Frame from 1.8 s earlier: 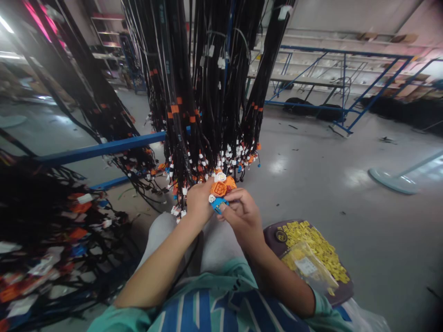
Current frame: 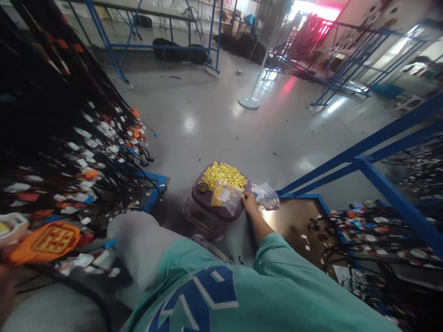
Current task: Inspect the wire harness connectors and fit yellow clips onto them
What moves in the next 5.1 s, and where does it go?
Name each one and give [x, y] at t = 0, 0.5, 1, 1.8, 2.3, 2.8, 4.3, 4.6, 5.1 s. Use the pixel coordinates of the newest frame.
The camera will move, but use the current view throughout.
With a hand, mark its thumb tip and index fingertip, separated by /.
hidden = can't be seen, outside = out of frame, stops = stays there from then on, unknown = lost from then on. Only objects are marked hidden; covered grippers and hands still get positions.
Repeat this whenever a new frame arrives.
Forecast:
black wire harness with colored connectors: hidden hidden hidden [47, 277] outside [1, 308] [31, 298] [31, 300] [37, 291]
yellow perforated clip: hidden hidden [182, 184] outside hidden outside outside outside [17, 299]
right hand: [243, 197]/[242, 196] [246, 183]/[247, 183] [183, 190]/[181, 178] outside unknown

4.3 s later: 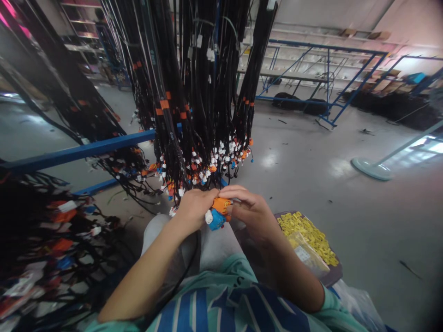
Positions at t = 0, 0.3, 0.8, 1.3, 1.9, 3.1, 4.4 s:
black wire harness with colored connectors: [218, 211] [219, 212] [218, 210] [212, 213] [200, 210] [189, 220] [215, 206]
yellow perforated clip: [227, 207] [228, 207] [222, 207] [218, 208] hidden hidden hidden
left hand: [217, 206]/[216, 201] [218, 205]/[218, 201] [217, 206]/[217, 202] [218, 211]/[220, 201] [227, 223]/[226, 223] [195, 197]/[199, 201] [215, 197]/[213, 194]
right hand: [225, 209]/[221, 198] [226, 207]/[222, 198] [225, 202]/[222, 196] [228, 190]/[217, 188] [182, 195]/[178, 182] [199, 186]/[192, 173] [238, 198]/[236, 189]

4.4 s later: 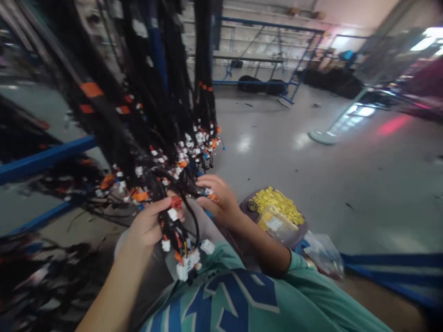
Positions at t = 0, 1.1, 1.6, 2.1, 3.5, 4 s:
black wire harness with colored connectors: [177, 210] [180, 208] [180, 215] [174, 218] [173, 223] [176, 221]
right hand: [200, 196]/[198, 186] [282, 235]/[280, 236] unknown

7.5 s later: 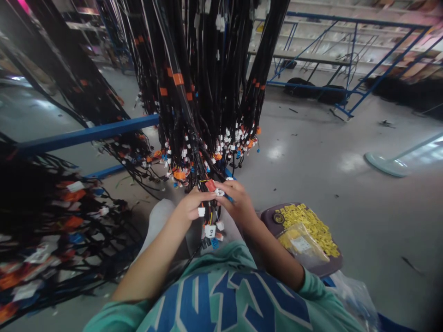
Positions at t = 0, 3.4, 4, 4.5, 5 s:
tiny yellow clip: hidden hidden hidden [241, 198] [231, 197]
right hand: [216, 196]/[212, 184] [330, 238]/[337, 239] [260, 192]/[256, 190] [250, 196]/[246, 196] [241, 198]/[240, 200]

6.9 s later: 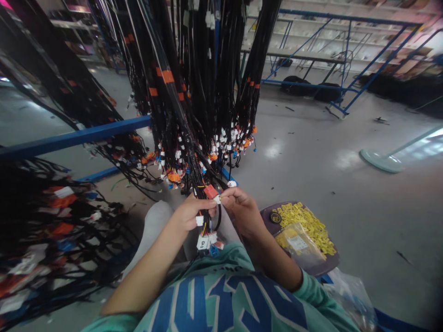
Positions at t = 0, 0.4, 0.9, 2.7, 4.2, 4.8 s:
black wire harness with colored connectors: [208, 205] [208, 206] [206, 207] [202, 189] [201, 188] [204, 191]
left hand: [218, 205]/[214, 201] [219, 207]/[214, 203] [218, 207]/[216, 199] [199, 172]/[209, 169] [199, 171]/[199, 172] [201, 176]/[204, 178]
right hand: [222, 199]/[223, 200] [221, 200]/[222, 197] [217, 200]/[225, 201] [217, 199]/[209, 222] [199, 226]/[201, 214] [195, 225]/[195, 224]

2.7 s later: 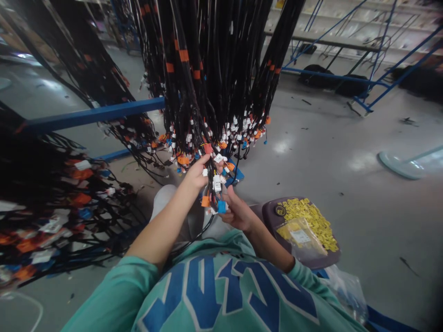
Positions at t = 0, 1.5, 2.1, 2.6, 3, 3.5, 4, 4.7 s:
black wire harness with colored connectors: [212, 172] [211, 172] [213, 175] [210, 179] [210, 183] stops
left hand: [209, 156]/[219, 154] [209, 155]/[209, 157] [211, 160]/[214, 163] [203, 165]/[217, 170] [215, 193]/[223, 187] [224, 188]/[220, 188] [227, 193]/[223, 190] [227, 193]/[223, 183]
right hand: [227, 183]/[217, 204] [207, 208]/[209, 198] [202, 206]/[202, 206] [237, 199]/[227, 201] [232, 189]/[227, 192] [222, 192]/[221, 197] [237, 177]/[231, 185] [228, 180]/[230, 190]

